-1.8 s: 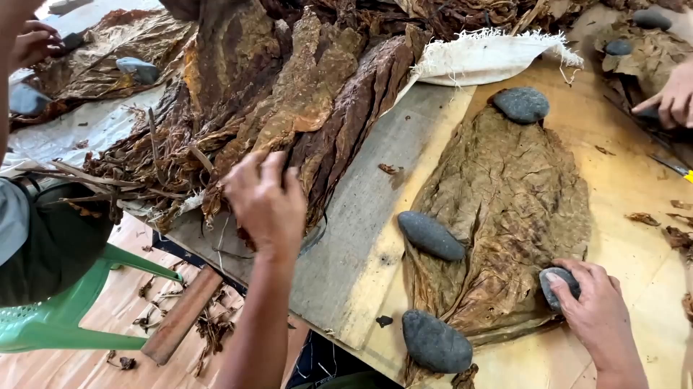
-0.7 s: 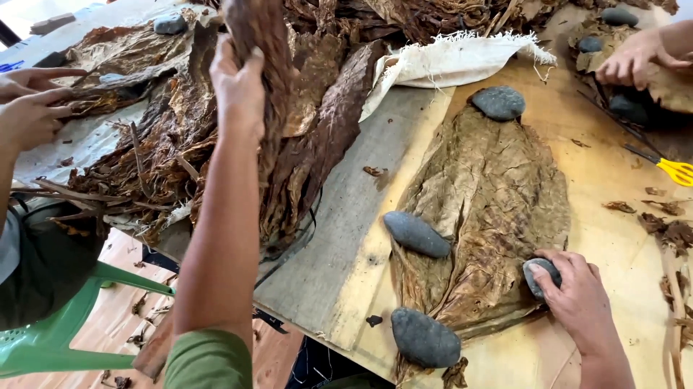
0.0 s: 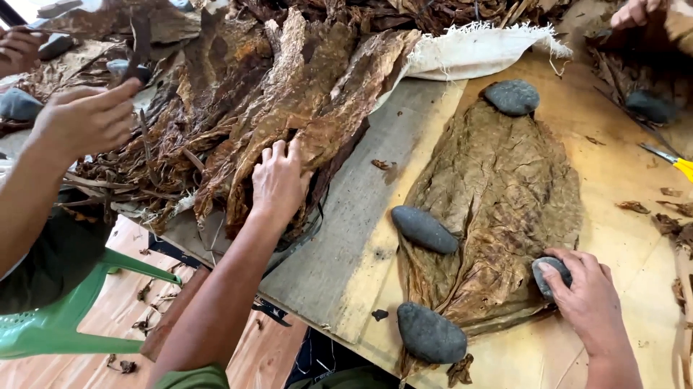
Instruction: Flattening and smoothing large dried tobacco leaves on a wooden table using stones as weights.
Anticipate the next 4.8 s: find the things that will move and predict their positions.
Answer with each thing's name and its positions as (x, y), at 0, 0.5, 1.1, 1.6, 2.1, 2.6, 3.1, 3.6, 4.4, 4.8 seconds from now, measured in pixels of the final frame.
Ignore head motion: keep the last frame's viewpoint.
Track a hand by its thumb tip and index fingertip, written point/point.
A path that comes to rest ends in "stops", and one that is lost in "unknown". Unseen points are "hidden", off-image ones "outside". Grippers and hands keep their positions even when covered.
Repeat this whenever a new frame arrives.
large dried tobacco leaf: (344, 108) (322, 106) (340, 112) (324, 98) (336, 105) (351, 124) (483, 96) outside (525, 237) (522, 230)
left hand: (310, 177)/(294, 140) (269, 133)/(270, 139) (304, 170)/(293, 165) (266, 136)/(260, 135) (291, 146)/(285, 142) (304, 199)/(300, 170) (307, 214)/(324, 180) (342, 205)/(333, 175) (484, 228)/(487, 230) (526, 250)/(506, 240)
right hand: (544, 266)/(546, 253) (545, 264)/(545, 253) (544, 266)/(545, 253) (543, 266)/(547, 254) (386, 213)/(372, 205) (333, 171)/(338, 169) (501, 73)/(501, 55) outside (548, 268)/(543, 258) (537, 265)/(532, 242)

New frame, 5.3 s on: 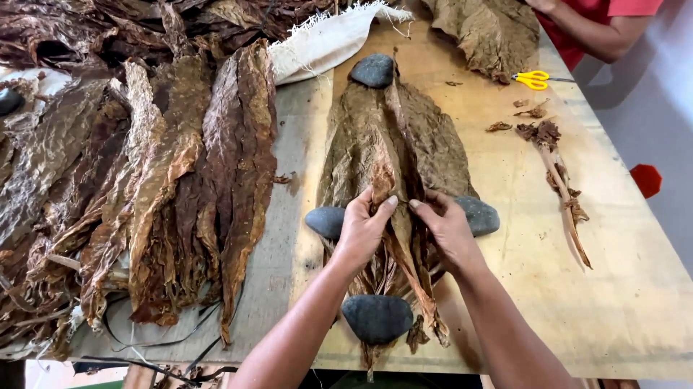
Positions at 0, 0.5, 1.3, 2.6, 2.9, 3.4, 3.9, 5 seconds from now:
large dried tobacco leaf: (403, 184) (399, 191) (405, 171) (409, 109) (408, 145) (415, 108) (360, 84) (341, 77)
left hand: (384, 199)/(384, 188) (363, 197)/(359, 189) (414, 171)/(401, 165) (343, 93)/(347, 89) (319, 91)/(323, 84) (340, 97)/(349, 65) (297, 62)/(300, 56) (221, 89)/(277, 54)
right hand: (409, 202)/(413, 193) (449, 192)/(448, 185) (431, 169)/(444, 146) (487, 106)/(476, 106) (501, 115)/(497, 110) (571, 87)/(494, 122) outside outside

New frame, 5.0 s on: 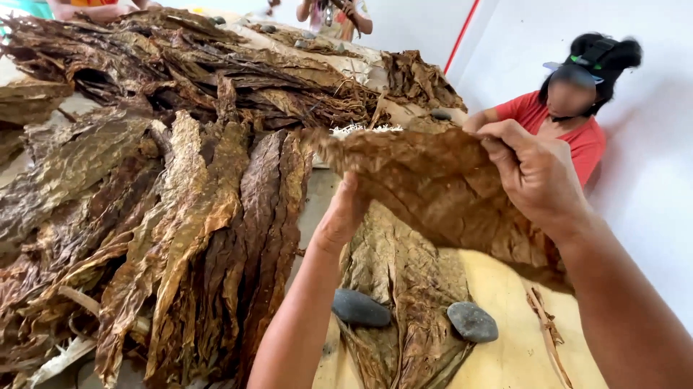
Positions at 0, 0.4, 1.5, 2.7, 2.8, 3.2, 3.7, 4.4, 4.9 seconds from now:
large dried tobacco leaf: (449, 194) (439, 243) (418, 238) (410, 251) (411, 252) (407, 249) (430, 216) (417, 201) (438, 184)
left hand: (349, 177)/(388, 163) (412, 172)/(409, 172) (388, 165)/(382, 162) (371, 153)/(373, 152) (376, 151)/(376, 154) (368, 151)/(368, 149) (397, 188)/(390, 171) (356, 156)/(356, 146) (318, 153)/(363, 148)
right hand: (486, 140)/(476, 141) (423, 163)/(423, 144) (417, 166)/(421, 145) (392, 144)/(389, 157) (385, 145)/(384, 157) (369, 157)/(370, 159) (438, 98)/(432, 110) (462, 140)/(462, 150) (495, 103)/(494, 117)

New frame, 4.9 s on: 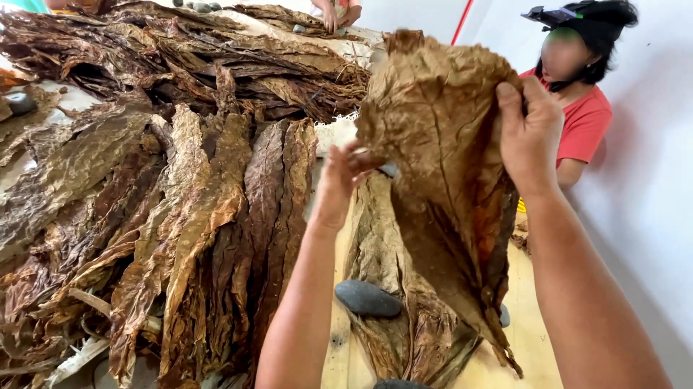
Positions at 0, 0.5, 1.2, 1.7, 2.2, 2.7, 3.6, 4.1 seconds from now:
large dried tobacco leaf: (449, 173) (460, 150) (426, 171) (383, 217) (389, 220) (418, 233) (416, 250) (422, 245)
left hand: (325, 145)/(371, 137) (412, 171)/(408, 172) (365, 159)/(363, 164) (323, 188)/(324, 193) (333, 199)/(330, 204) (359, 168)/(371, 186) (384, 244)/(375, 260) (417, 284)/(408, 281)
right hand: (510, 85)/(509, 101) (532, 66)/(558, 107) (515, 118)/(489, 135) (423, 213)/(432, 214) (453, 232)/(452, 236) (479, 234)/(482, 235) (451, 281)/(452, 277) (457, 283)/(452, 279)

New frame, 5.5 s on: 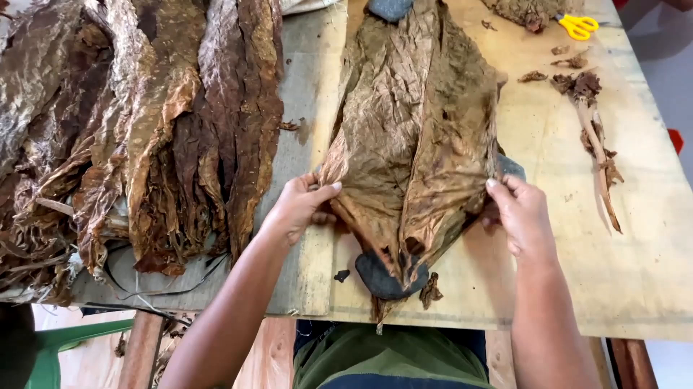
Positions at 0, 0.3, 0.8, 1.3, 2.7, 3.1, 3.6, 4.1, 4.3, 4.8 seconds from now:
large dried tobacco leaf: (417, 135) (418, 136) (420, 134) (416, 148) (420, 144) (416, 143) (416, 143) (411, 149) (416, 144) (421, 147)
elongated smooth gray stone: (336, 179) (336, 179) (336, 179) (336, 179) (336, 179) (345, 169) (323, 151) (268, 147) (279, 145) (279, 145)
flat light gray stone: (511, 170) (511, 170) (511, 170) (511, 170) (478, 173) (487, 173) (547, 173) (562, 183) stops
dark oval stone: (391, 276) (391, 276) (389, 275) (472, 316) (398, 265) stops
left hand: (341, 188)/(334, 185) (355, 175)/(348, 170) (375, 163)/(371, 162) (363, 190)/(357, 188) (373, 109)/(368, 123) (342, 181)/(363, 173) (324, 176)/(330, 134) (322, 138)/(311, 119) (386, 128)/(365, 163) (355, 143)/(335, 140)
right hand: (491, 183)/(488, 189) (446, 247)/(456, 244) (386, 314)/(381, 254) (479, 359)/(460, 294) (472, 140)/(480, 138) (475, 191)/(493, 153) (521, 187)/(563, 158) (459, 134)/(479, 147) (474, 132)/(473, 138) (503, 151)/(509, 152)

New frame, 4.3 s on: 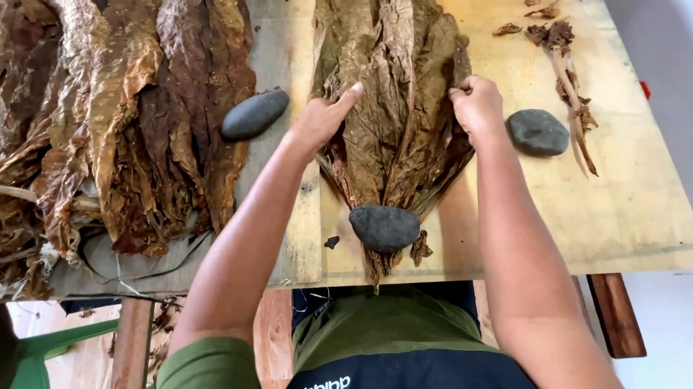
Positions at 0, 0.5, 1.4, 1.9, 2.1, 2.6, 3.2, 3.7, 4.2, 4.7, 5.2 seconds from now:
large dried tobacco leaf: (395, 103) (401, 106) (400, 90) (404, 86) (402, 89) (401, 101) (400, 102) (388, 112) (387, 132) (390, 122) (392, 117)
dark oval stone: (384, 228) (384, 228) (384, 228) (384, 228) (384, 228) (384, 228) (384, 228) (405, 211) (477, 188) (385, 218) (385, 223)
left hand: (363, 86)/(345, 128) (332, 107)/(312, 106) (348, 77)/(323, 90) (315, 62)/(305, 63) (314, 74)/(311, 68) (336, 62)/(309, 82) (329, 87)/(296, 82) (339, 184)/(300, 137) (378, 267)/(402, 250) (400, 262)/(396, 259) (391, 277)/(389, 268)
right hand: (453, 89)/(452, 96) (482, 107)/(487, 107) (467, 77)/(489, 82) (505, 65)/(503, 66) (493, 73)/(492, 76) (471, 109)/(488, 142) (432, 167)/(459, 153) (389, 239)/(405, 189) (474, 195)/(478, 162) (383, 242)/(376, 195) (379, 249)/(374, 202)

